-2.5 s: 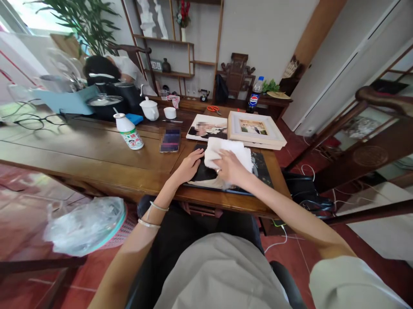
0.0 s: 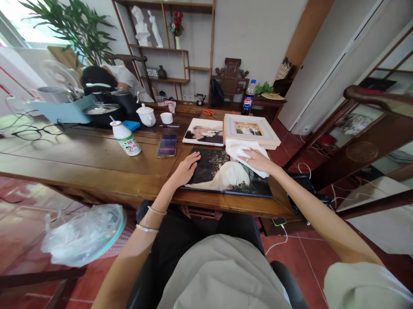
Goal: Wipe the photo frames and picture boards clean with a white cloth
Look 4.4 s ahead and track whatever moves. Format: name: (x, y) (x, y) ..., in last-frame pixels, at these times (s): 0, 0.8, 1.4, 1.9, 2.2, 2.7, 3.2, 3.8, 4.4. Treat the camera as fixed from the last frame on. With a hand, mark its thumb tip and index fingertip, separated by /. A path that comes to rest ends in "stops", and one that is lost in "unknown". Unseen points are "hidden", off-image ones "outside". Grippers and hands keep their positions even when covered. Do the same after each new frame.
white cloth: (248, 157) (253, 162) (265, 192) (229, 160) (198, 169) (208, 173) (247, 171) (301, 169) (270, 172)
dark wedding picture board with white back and yellow stand: (224, 173) (224, 173) (224, 173) (224, 173) (225, 170) (228, 168) (236, 163) (244, 158) (232, 173)
left hand: (198, 162)/(202, 157) (198, 163)/(203, 157) (198, 162)/(204, 156) (184, 154)/(182, 148) (174, 156)/(180, 154) (171, 147)/(181, 145) (207, 162)/(209, 156) (203, 159)/(201, 160) (203, 158)/(200, 158)
right hand: (239, 157)/(237, 157) (250, 165)/(244, 163) (271, 205)/(262, 209) (217, 161)/(213, 160) (193, 189)/(184, 184) (203, 190)/(200, 188) unknown

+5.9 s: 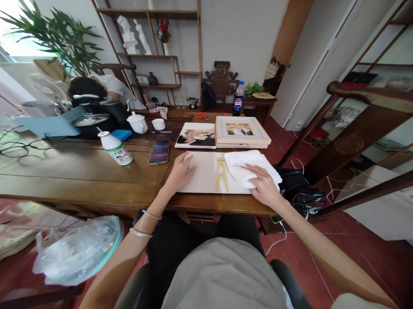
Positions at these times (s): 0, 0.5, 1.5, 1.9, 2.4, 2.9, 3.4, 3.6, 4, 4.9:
white cloth: (253, 169) (252, 163) (247, 163) (254, 182) (248, 172) (238, 159) (228, 183) (224, 161) (214, 190) (217, 176)
right hand: (255, 187)/(247, 188) (242, 173)/(239, 169) (241, 174)/(233, 173) (251, 191)/(244, 191) (242, 179)/(242, 184) (227, 169)/(229, 170) (224, 208)/(214, 204) (216, 170)/(209, 168) (198, 211)/(195, 209) (212, 191)/(198, 180)

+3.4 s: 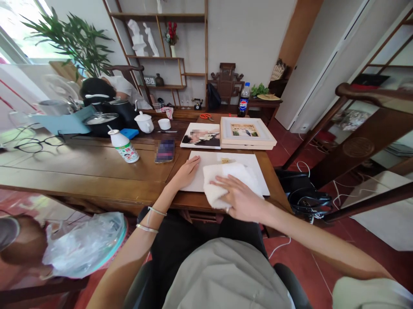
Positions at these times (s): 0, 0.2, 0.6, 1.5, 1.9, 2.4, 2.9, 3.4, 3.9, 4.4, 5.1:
white cloth: (232, 183) (228, 162) (218, 189) (222, 176) (207, 155) (250, 163) (251, 162) (261, 189) (250, 159) (257, 184) (249, 187)
right hand: (228, 208)/(218, 204) (220, 170)/(213, 168) (202, 210)/(199, 208) (216, 191)/(202, 180) (201, 155)/(190, 148) (251, 179)/(236, 172) (243, 170)/(239, 170) (266, 202)/(250, 202) (242, 163)/(237, 161) (255, 196)/(248, 194) (251, 205)/(241, 207)

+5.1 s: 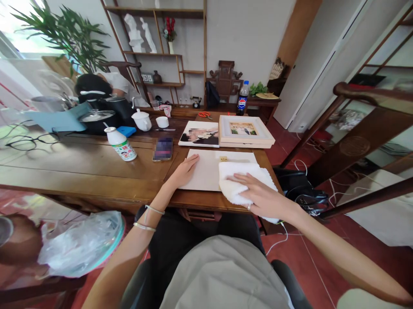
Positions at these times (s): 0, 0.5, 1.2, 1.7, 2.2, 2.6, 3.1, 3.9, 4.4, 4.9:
white cloth: (248, 185) (237, 157) (229, 158) (222, 180) (216, 171) (219, 169) (222, 179) (214, 153) (254, 179) (249, 156)
right hand: (249, 202)/(240, 205) (229, 167)/(223, 166) (218, 164)/(213, 162) (211, 205)/(202, 197) (202, 187)/(196, 182) (210, 180)/(201, 170) (215, 203)/(206, 195) (209, 154)/(201, 149) (256, 197)/(243, 199) (239, 164)/(236, 163)

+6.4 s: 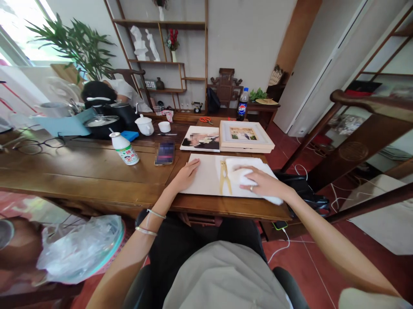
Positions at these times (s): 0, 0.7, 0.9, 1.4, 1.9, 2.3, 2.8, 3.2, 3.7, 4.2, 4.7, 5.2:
white cloth: (253, 176) (257, 188) (248, 164) (248, 188) (238, 161) (232, 189) (227, 162) (217, 182) (216, 179) (221, 164) (212, 158) (253, 177)
right hand: (243, 186)/(246, 188) (256, 198)/(244, 199) (234, 171)/(232, 170) (245, 208)/(232, 206) (225, 169)/(221, 167) (220, 214)/(213, 205) (215, 173)/(208, 169) (204, 199)/(195, 192) (199, 196)/(195, 192) (212, 166)/(206, 164) (204, 156)/(200, 157) (254, 190)/(243, 190)

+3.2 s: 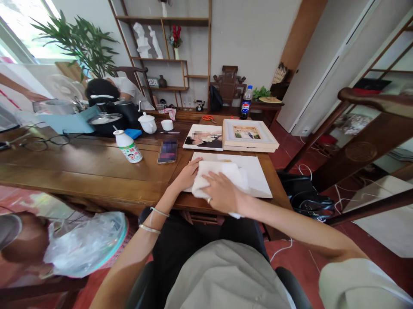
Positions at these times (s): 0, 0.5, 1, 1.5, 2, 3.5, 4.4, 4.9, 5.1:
white cloth: (220, 181) (219, 177) (225, 163) (215, 156) (257, 176) (252, 165) (250, 164) (244, 167) (239, 161)
right hand: (207, 198)/(198, 191) (202, 194)/(198, 190) (215, 165)/(209, 163) (207, 154)/(203, 155) (257, 189)/(246, 189) (242, 172)/(239, 172) (237, 175)/(234, 172) (234, 177)/(228, 176) (227, 170)/(222, 168)

